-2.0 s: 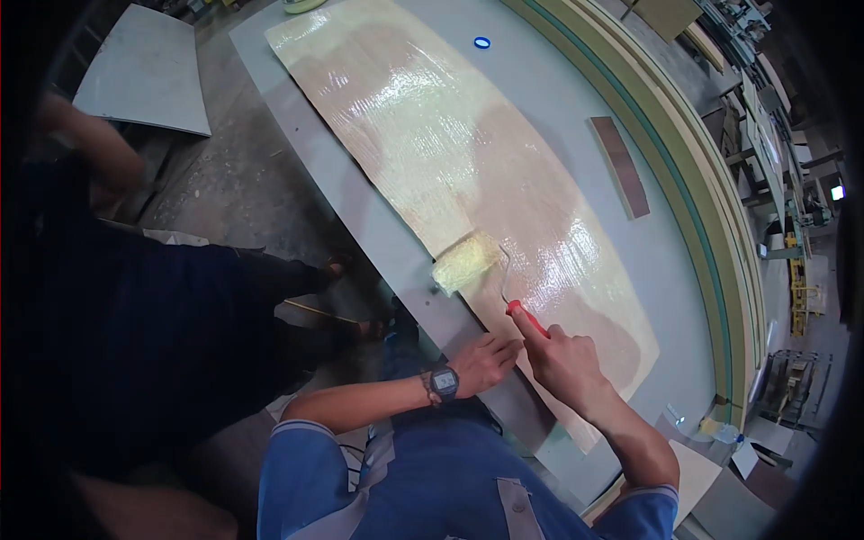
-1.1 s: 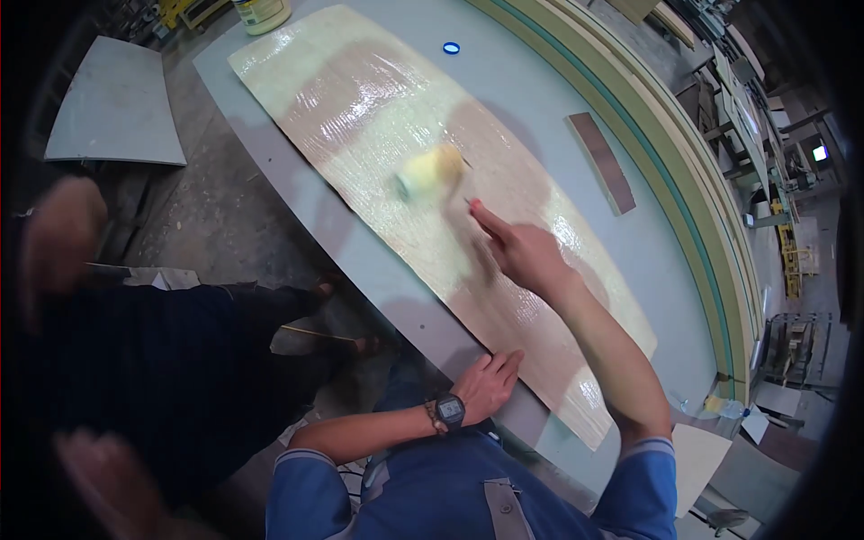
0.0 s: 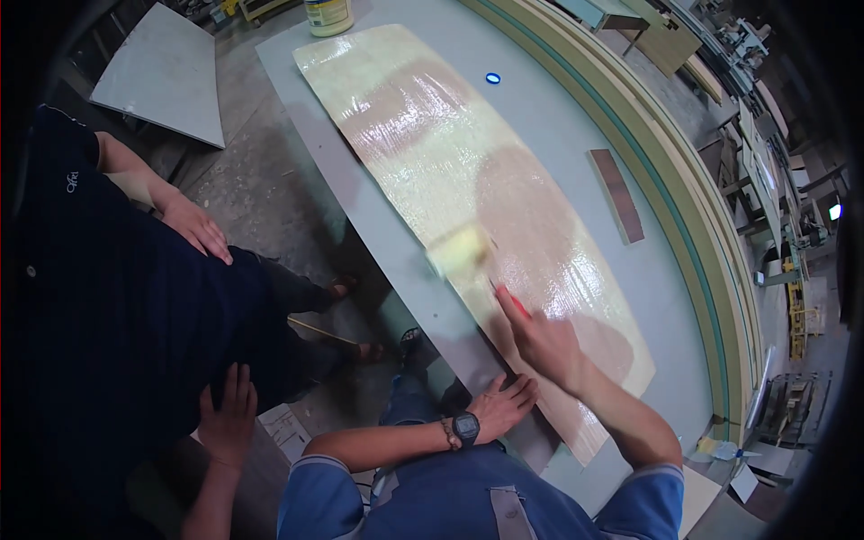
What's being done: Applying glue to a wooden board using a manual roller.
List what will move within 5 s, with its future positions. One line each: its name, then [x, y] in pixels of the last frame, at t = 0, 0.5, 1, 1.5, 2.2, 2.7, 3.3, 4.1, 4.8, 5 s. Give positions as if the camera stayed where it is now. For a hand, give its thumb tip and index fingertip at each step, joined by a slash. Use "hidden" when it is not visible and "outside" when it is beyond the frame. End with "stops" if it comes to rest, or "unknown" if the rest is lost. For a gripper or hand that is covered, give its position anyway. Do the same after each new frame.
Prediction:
glue roller with red handle: [463, 252] [431, 209] [389, 148] [430, 193] [448, 219] stops
left hand: [515, 413]/[533, 392] [511, 409]/[532, 388] [506, 413]/[526, 396] [502, 398]/[521, 377] stops
right hand: [517, 325]/[501, 284] [480, 271]/[462, 237] [431, 195]/[417, 174] [474, 256]/[456, 230] [489, 284]/[475, 257] stops

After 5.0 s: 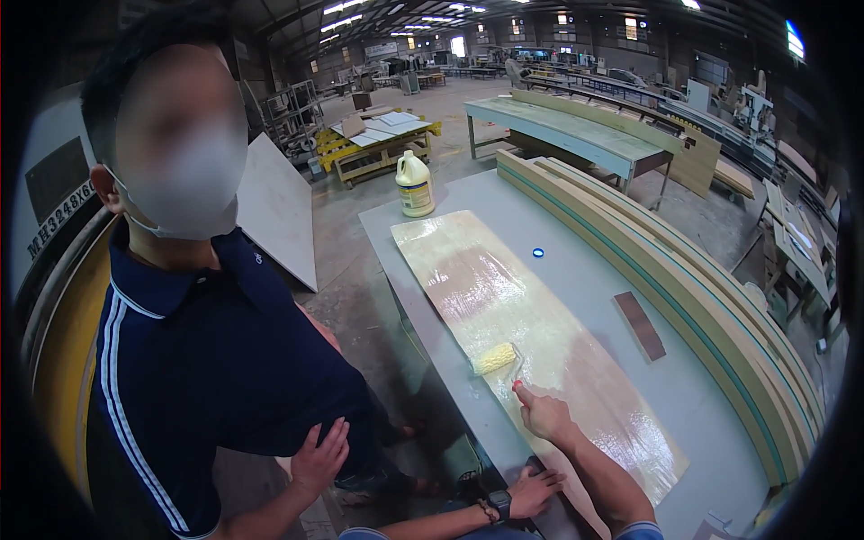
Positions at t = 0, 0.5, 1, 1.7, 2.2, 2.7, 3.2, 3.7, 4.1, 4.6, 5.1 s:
glue roller with red handle: [499, 358] [499, 359] [499, 360] [612, 449] [581, 361] [621, 520] [621, 532] [609, 536] [599, 469] [597, 472] [548, 445]
left hand: [543, 505]/[561, 485] [542, 506]/[560, 484] [538, 505]/[558, 486] [547, 499]/[561, 486] [550, 501]/[564, 487] [543, 500]/[557, 485] [543, 505]/[568, 489] [546, 511]/[571, 491] [543, 518]/[564, 491] outside/[585, 520] outside/[585, 525]
right hand: [526, 408]/[519, 389] [526, 409]/[518, 389] [523, 410]/[516, 391] [653, 486]/[647, 466] [617, 405]/[608, 387] outside outside outside [637, 522]/[626, 495] [650, 507]/[630, 487] [591, 493]/[576, 466]

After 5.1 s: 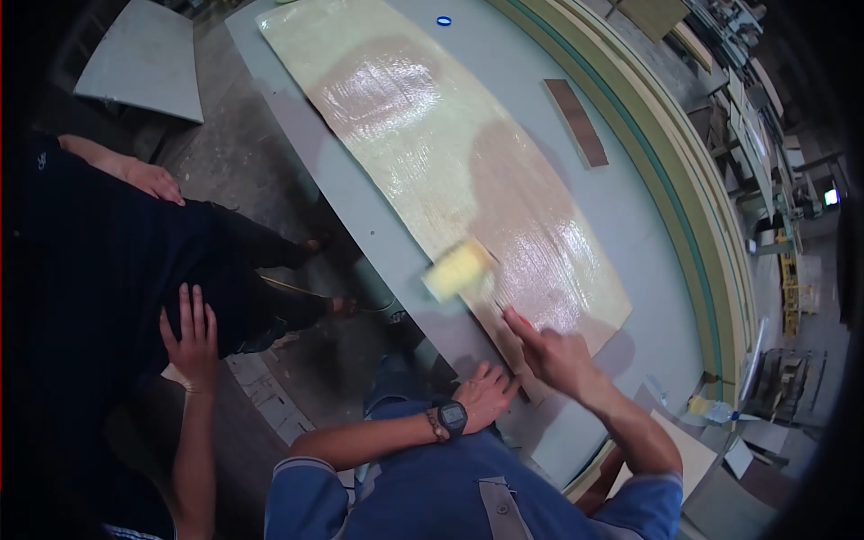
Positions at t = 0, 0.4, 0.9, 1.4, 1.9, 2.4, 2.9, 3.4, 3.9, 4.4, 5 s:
glue roller with red handle: [463, 270] [383, 156] [461, 253] [475, 278] [487, 292] [475, 255] [498, 312] [522, 354] [536, 386] [500, 321] [513, 338]
left hand: [501, 397]/[519, 373] [499, 386]/[520, 364] [208, 304]/[198, 285] [506, 390]/[517, 377] [491, 400]/[514, 378] [491, 406]/[518, 373] [490, 435]/[496, 411] [455, 418]/[448, 405] [452, 420]/[445, 408] [455, 423]/[447, 412] [448, 414]/[443, 404]
right hand: [524, 341]/[503, 303] [449, 228]/[421, 188] [501, 324]/[497, 295] [519, 359]/[514, 323] [527, 371]/[526, 335] [520, 342]/[512, 302] [544, 390]/[538, 357] [559, 424]/[557, 397] [569, 451]/[567, 426] [547, 394]/[539, 362] [562, 405]/[553, 377]

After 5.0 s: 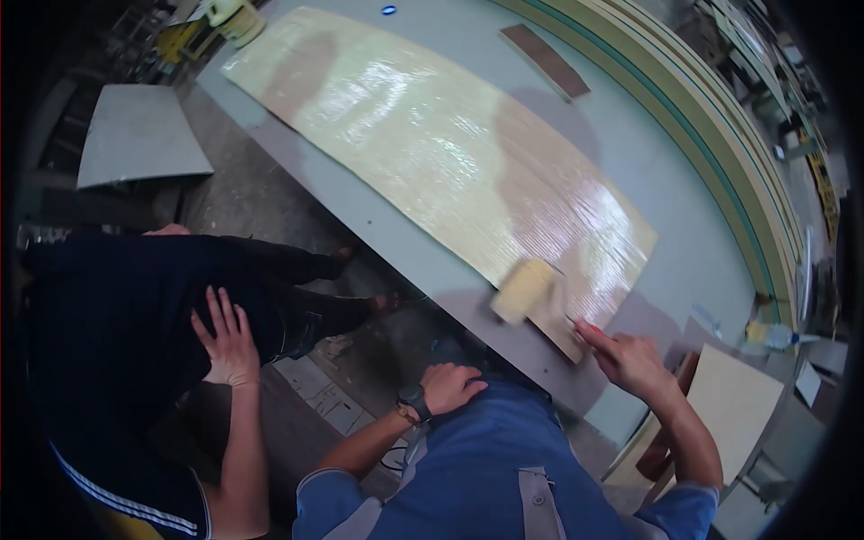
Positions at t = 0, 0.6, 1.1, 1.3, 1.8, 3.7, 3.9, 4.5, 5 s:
glue roller with red handle: [529, 290] [341, 140] [473, 221] [554, 306] [575, 336] [544, 266] [537, 252] [548, 237] [604, 287]
small thin grey scraper blade: hidden hidden hidden [437, 337] [463, 345] outside [236, 37] [416, 227] hidden
left hand: [484, 385]/[479, 375] [428, 373]/[423, 364] [414, 341]/[411, 330] [444, 340]/[439, 328] [471, 353]/[468, 342] outside [301, 113]/[305, 102] [414, 226]/[413, 230] [418, 231]/[407, 229]
right hand: [599, 354]/[581, 324] [399, 167]/[374, 152] [551, 283]/[527, 251] [614, 374]/[601, 344] [623, 404]/[615, 375] [584, 347]/[579, 315] [582, 337]/[577, 299] [582, 323]/[578, 288] [578, 373]/[602, 345]

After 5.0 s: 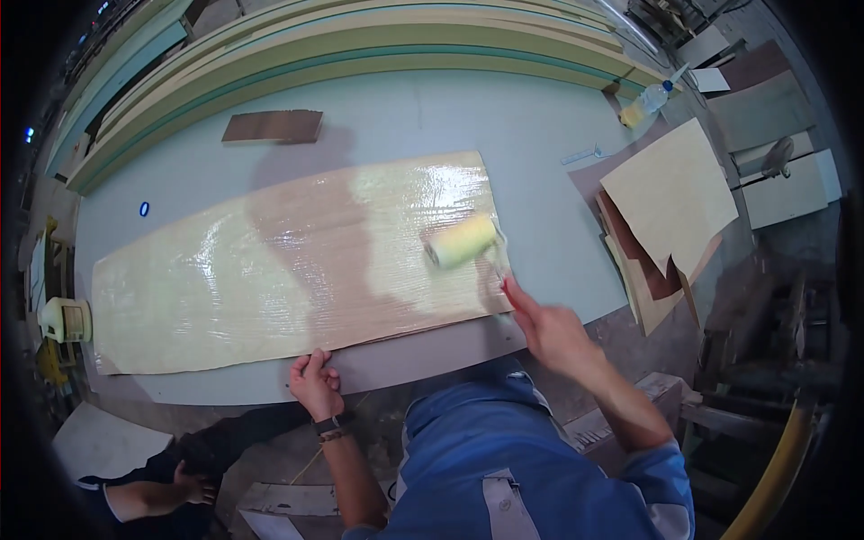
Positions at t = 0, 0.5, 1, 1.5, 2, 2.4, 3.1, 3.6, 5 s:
glue roller with red handle: [467, 243] [479, 249] [479, 205] [338, 214] [277, 227] [268, 231] [334, 261] [175, 316] [120, 341]
small thin grey scraper blade: hidden hidden hidden [315, 367] [328, 361] [340, 356] [345, 354] hidden [173, 388]
left hand: [315, 350]/[308, 355] [318, 360]/[317, 366] [320, 369]/[316, 374] [319, 367]/[317, 372] [338, 360]/[336, 366] [349, 361]/[349, 369] [348, 359]/[348, 363] [349, 371]/[355, 364] [174, 396]/[176, 392]
right hand: [521, 318]/[514, 280] [535, 322]/[528, 288] [551, 251]/[530, 224] [435, 198]/[396, 195] [353, 197]/[320, 196] [328, 203]/[292, 202] [420, 256]/[379, 250] [223, 291]/[202, 299] [141, 330]/[135, 328]

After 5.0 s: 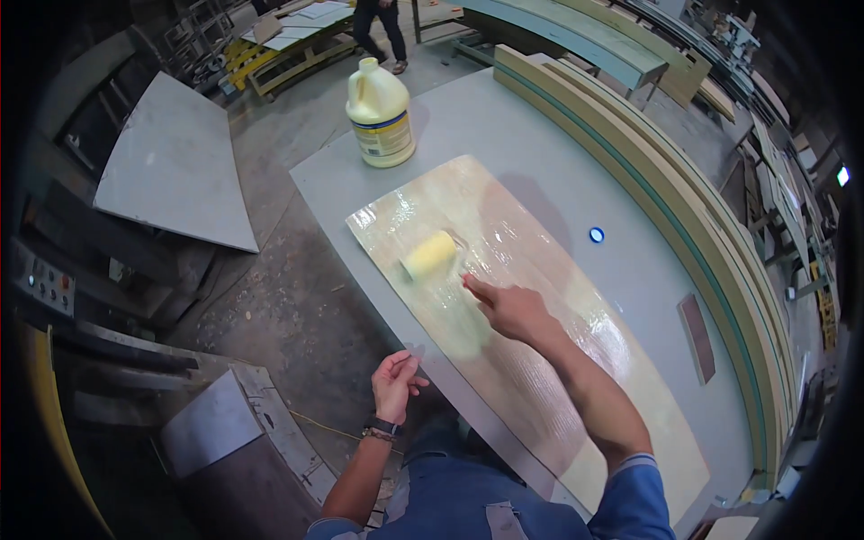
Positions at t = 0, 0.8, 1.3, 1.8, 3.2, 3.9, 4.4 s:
glue roller with red handle: [433, 256] [506, 243] [577, 319] [578, 307] [382, 207] [411, 195] [515, 300]
small thin grey scraper blade: [416, 352] [430, 340] hidden hidden hidden hidden hidden
left hand: [411, 362]/[410, 355] [421, 350]/[430, 350] [428, 351]/[430, 351] [437, 354]/[441, 359] [453, 348]/[459, 350] [448, 351]/[453, 351] [440, 346]/[444, 350]
right hand: [487, 305]/[471, 282] [545, 288]/[535, 267] [630, 365]/[620, 343] [627, 351]/[621, 334] [424, 248]/[416, 232] [451, 238]/[447, 224] [575, 354]/[565, 330]

